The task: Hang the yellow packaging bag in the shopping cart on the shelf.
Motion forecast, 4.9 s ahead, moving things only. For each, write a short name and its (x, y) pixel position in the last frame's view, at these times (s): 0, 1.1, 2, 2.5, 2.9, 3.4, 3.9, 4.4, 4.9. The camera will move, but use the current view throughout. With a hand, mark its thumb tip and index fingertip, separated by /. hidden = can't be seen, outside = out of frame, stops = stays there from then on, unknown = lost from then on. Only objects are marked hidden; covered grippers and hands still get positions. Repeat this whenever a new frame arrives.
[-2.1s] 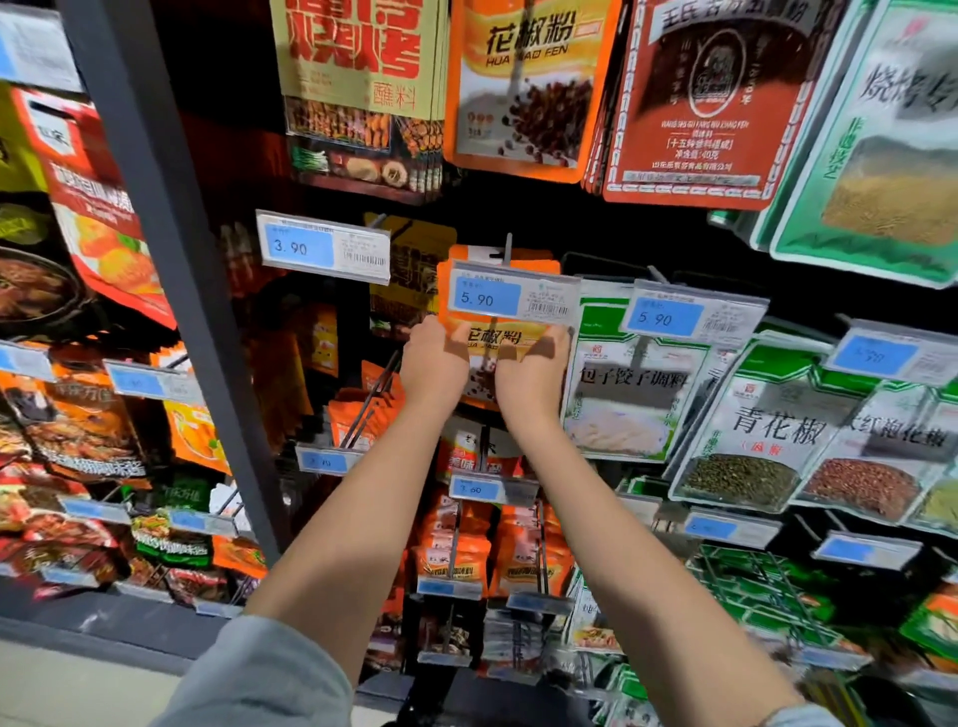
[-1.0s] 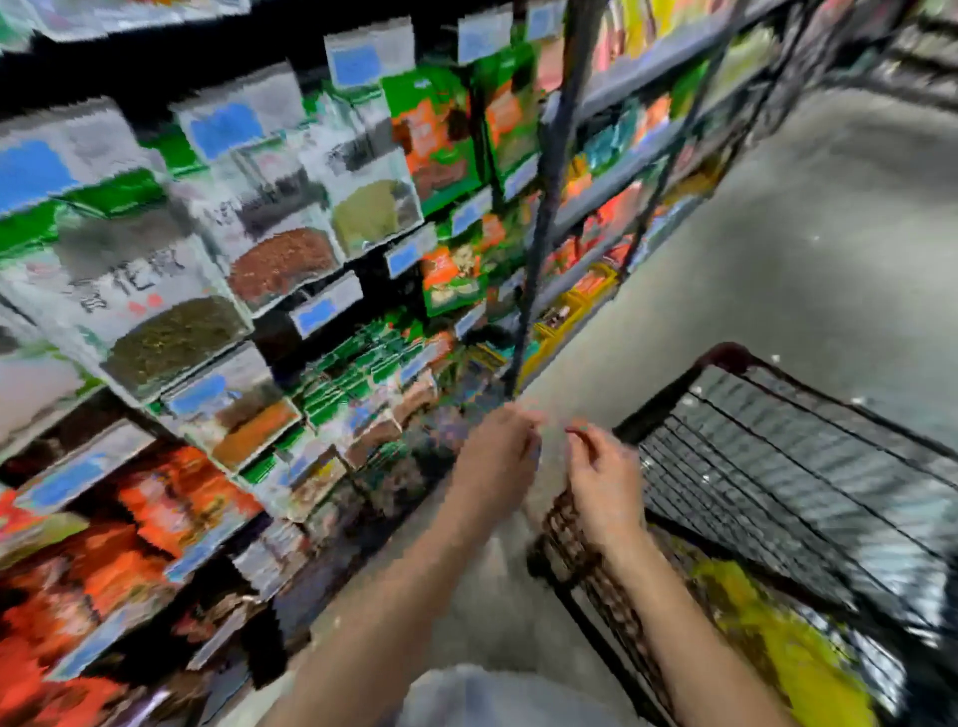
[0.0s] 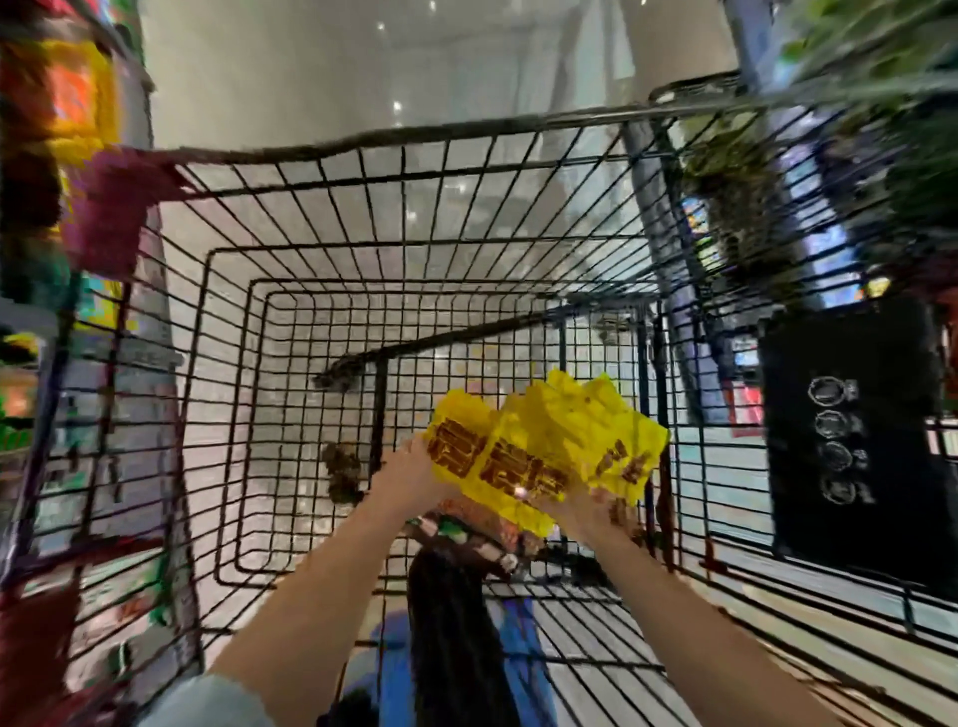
yellow barbecue seasoning bag: (482, 480) (513, 472) (463, 454) (333, 472) hidden hidden outside hidden hidden
left hand: (472, 488)/(434, 462) (515, 464)/(483, 450) (442, 444)/(435, 437) (294, 452)/(260, 467) unknown
right hand: (534, 498)/(564, 485) (519, 472)/(546, 461) (490, 447)/(523, 431) (422, 436)/(420, 417) unknown

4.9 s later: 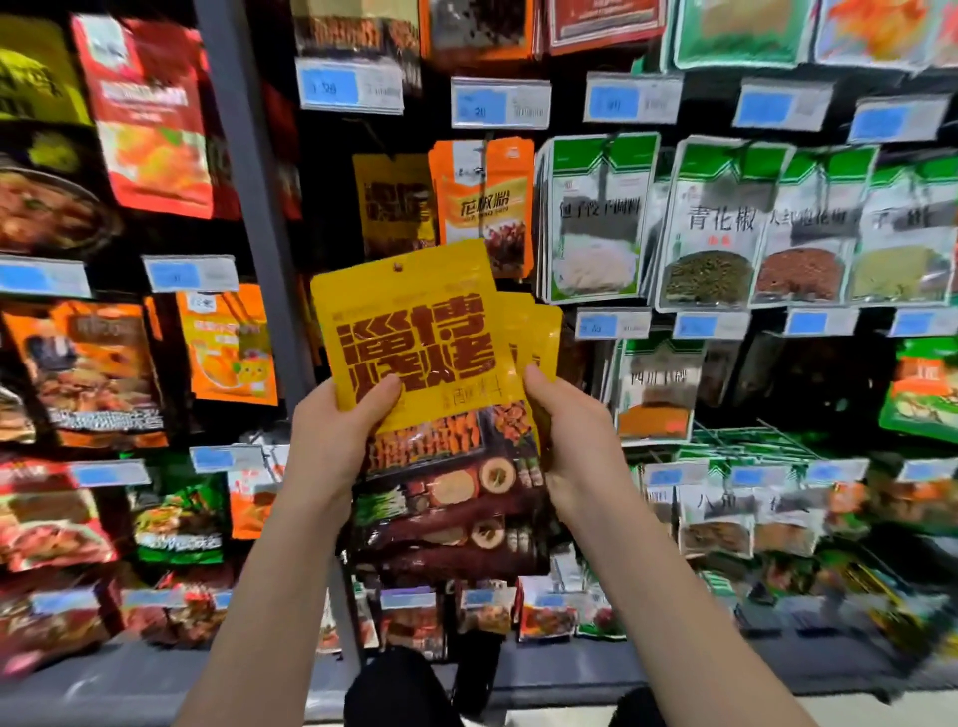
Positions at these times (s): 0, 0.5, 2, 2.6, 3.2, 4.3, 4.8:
yellow barbecue seasoning bag: (428, 387) (364, 354) (304, 325) (295, 323) (321, 301) (324, 288) (296, 282)
yellow barbecue seasoning bag: hidden (481, 336) (364, 190) (381, 197) (380, 182) stops
left hand: (396, 372)/(392, 370) (332, 343)/(328, 334) (270, 308)/(271, 300) (261, 305)/(263, 299) (285, 283)/(278, 276) (290, 268)/(282, 255) (257, 272)/(247, 258)
right hand: (520, 363)/(503, 373) (449, 316)/(445, 343) (400, 142)/(403, 155) (402, 165)/(404, 188) (391, 275)/(371, 284) (413, 245)/(403, 256) (433, 240)/(425, 247)

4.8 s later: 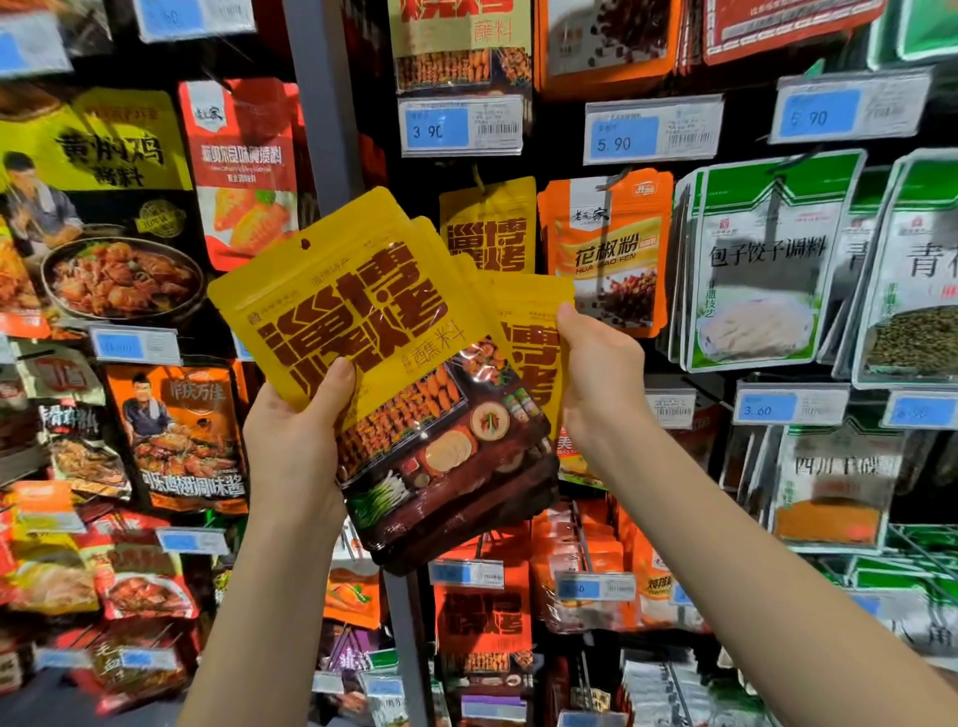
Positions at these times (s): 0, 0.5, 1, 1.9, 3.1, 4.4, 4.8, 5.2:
yellow barbecue seasoning bag: (389, 367) (361, 383) (361, 391) (363, 387) (395, 363) (359, 377) (363, 374) (374, 371)
yellow barbecue seasoning bag: (531, 367) (491, 290) (481, 273) (482, 266) (493, 246) hidden hidden hidden
yellow barbecue seasoning bag: hidden hidden hidden hidden (504, 321) (475, 269) (483, 265) (483, 259)
left hand: (346, 357)/(335, 341) (322, 365)/(308, 350) (319, 374)/(307, 359) (321, 367)/(313, 352) (349, 337)/(340, 322) (325, 354)/(315, 339) (324, 352)/(316, 339) (332, 348)/(324, 333)
right hand: (553, 305)/(541, 312) (546, 205)/(537, 253) (536, 197)/(522, 228) (539, 188)/(538, 223) (486, 288)/(457, 308) (520, 194)/(520, 213) (525, 199)/(534, 220) (500, 230)/(516, 226)

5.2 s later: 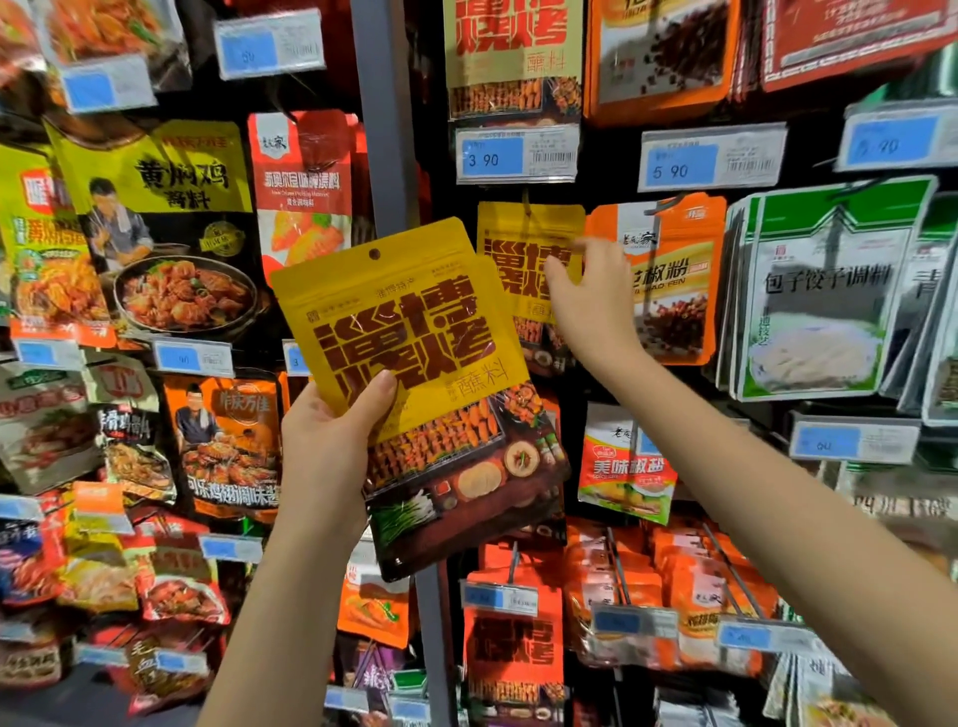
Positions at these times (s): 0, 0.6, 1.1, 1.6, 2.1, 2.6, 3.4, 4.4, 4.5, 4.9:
yellow barbecue seasoning bag: (427, 393) (468, 373) (422, 381) (422, 381) (422, 381) (446, 377) (443, 374) (454, 380) (474, 374) (533, 317)
yellow barbecue seasoning bag: hidden (567, 325) (538, 303) (533, 290) (533, 287) (542, 267) hidden hidden hidden hidden
yellow barbecue seasoning bag: hidden hidden hidden hidden hidden (522, 329) (535, 294) (531, 276) (535, 242) hidden
left hand: (387, 368)/(380, 354) (423, 350)/(413, 336) (384, 353)/(371, 336) (383, 353)/(376, 340) (384, 359)/(374, 343) (411, 357)/(401, 343) (407, 343)/(400, 334) (414, 345)/(410, 330) (436, 341)/(434, 328) (505, 281)/(502, 282)
right hand: (549, 254)/(563, 249) (543, 306)/(532, 322) (575, 226)/(565, 237) (565, 220)/(565, 243) (570, 228)/(582, 251) (510, 289)/(494, 306) (578, 240)/(585, 256) (557, 241)/(561, 240) (531, 252)/(516, 278) (574, 232)/(564, 256)

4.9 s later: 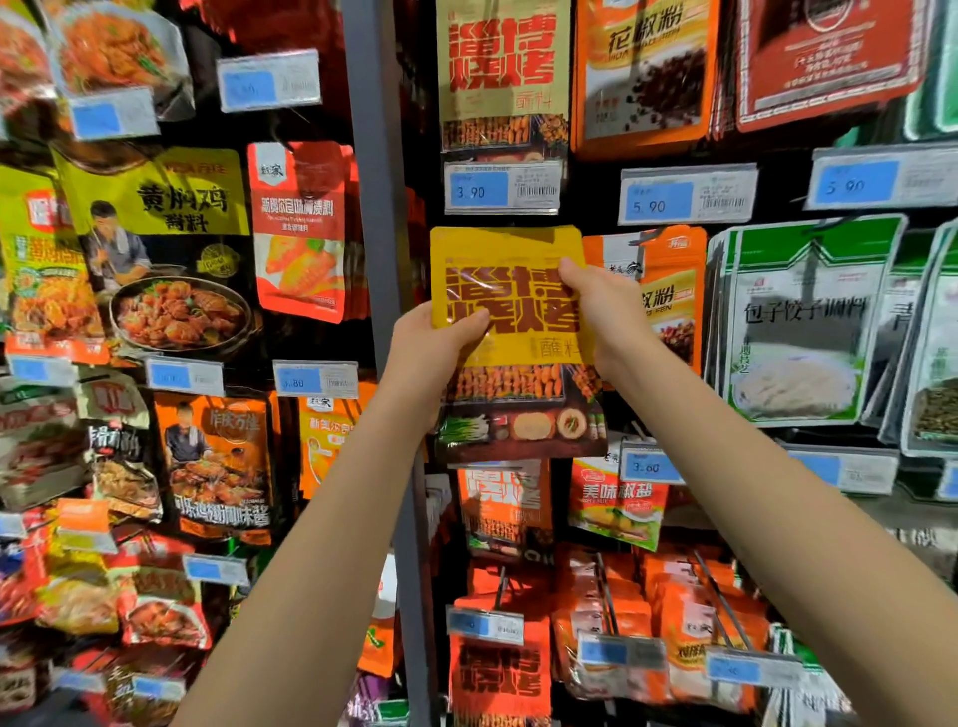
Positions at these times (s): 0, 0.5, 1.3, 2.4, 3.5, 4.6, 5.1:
yellow barbecue seasoning bag: (515, 345) (517, 322) (511, 317) (607, 374) hidden hidden hidden
left hand: (489, 309)/(486, 309) (493, 291)/(491, 288) (493, 347)/(462, 283) outside unknown
right hand: (557, 262)/(548, 285) (562, 246)/(560, 268) (536, 308)/(572, 248) outside unknown

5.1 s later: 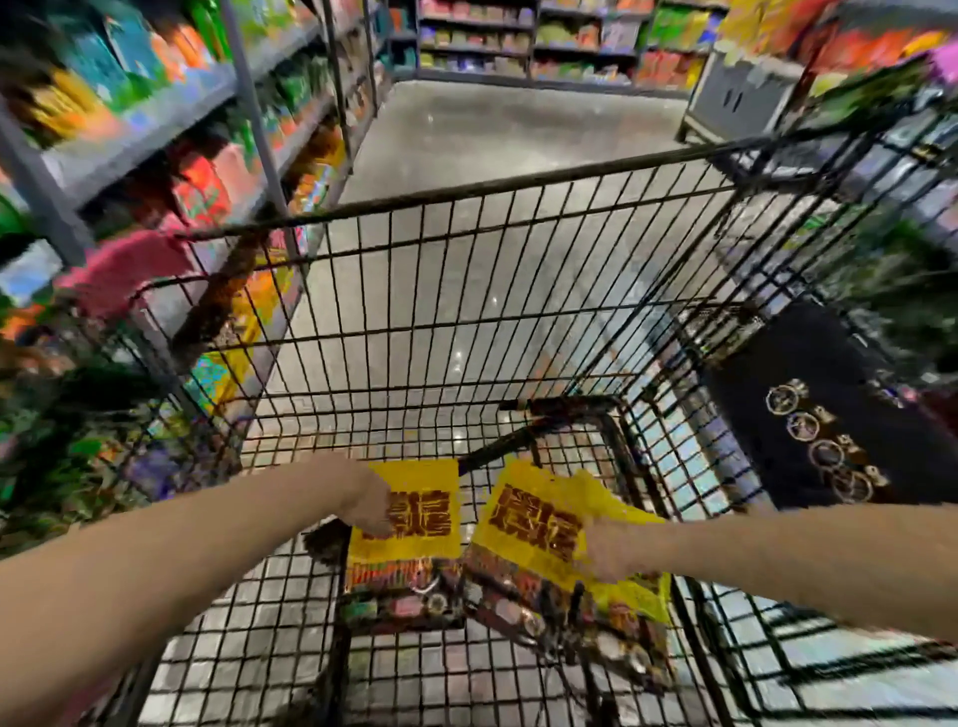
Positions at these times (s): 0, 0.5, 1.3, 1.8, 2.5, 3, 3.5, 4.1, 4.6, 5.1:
stack of yellow seasoning bags: (404, 543) (419, 524) (492, 549) (504, 509) (525, 521) (536, 482) (499, 482) (521, 462) (524, 410) hidden
yellow barbecue seasoning bag: (629, 600) (629, 600) (629, 600) (629, 600) (629, 600) (629, 600) (616, 528) (621, 524) (603, 400) (493, 355)
left hand: (390, 530)/(365, 516) (420, 554)/(373, 497) (497, 548)/(445, 502) (496, 507)/(498, 503) (513, 504)/(508, 502) (521, 477)/(522, 469) (485, 473)/(483, 466) (504, 450)/(506, 446) (464, 388)/(466, 382) (157, 314)/(162, 290)

